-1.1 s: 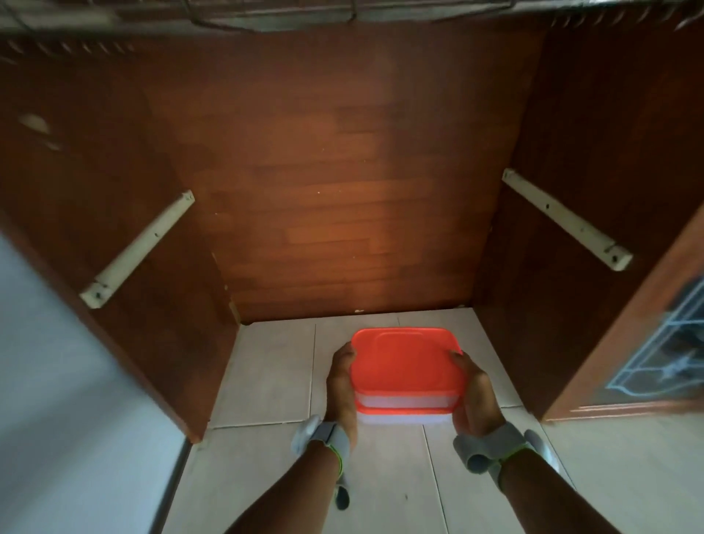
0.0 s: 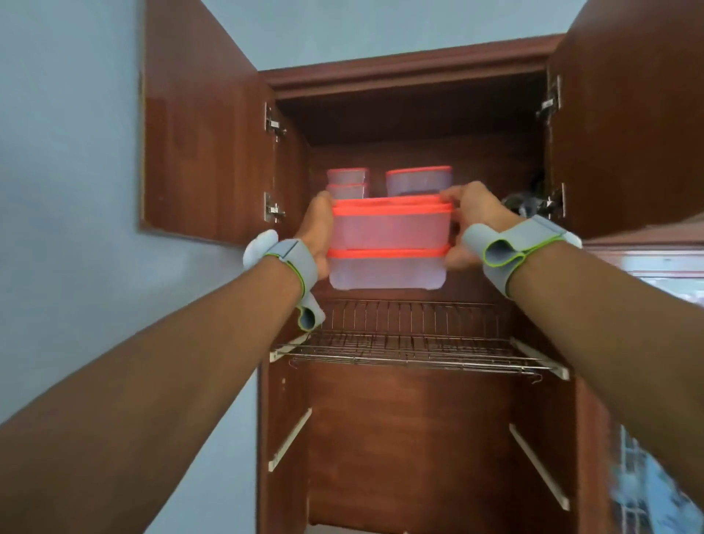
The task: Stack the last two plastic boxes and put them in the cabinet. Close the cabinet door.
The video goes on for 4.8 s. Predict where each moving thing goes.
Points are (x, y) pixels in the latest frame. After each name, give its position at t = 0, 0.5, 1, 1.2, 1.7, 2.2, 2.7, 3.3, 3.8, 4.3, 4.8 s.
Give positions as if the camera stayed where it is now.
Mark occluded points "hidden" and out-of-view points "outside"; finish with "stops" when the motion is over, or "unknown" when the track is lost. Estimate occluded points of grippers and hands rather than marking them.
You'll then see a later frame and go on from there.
stack of two clear plastic boxes with red lids: (389, 242) (393, 227) (395, 218) (398, 218) (395, 218) (402, 209) stops
brown wooden cabinet door: (204, 127) (204, 127) (204, 127) (204, 127) (204, 127) (204, 127) (204, 127) (229, 131) (245, 121) (254, 116) (330, 162)
brown wooden cabinet door: (632, 121) (632, 121) (632, 121) (632, 121) (632, 121) (632, 121) (632, 121) (603, 119) (543, 121) (525, 129) (531, 131)

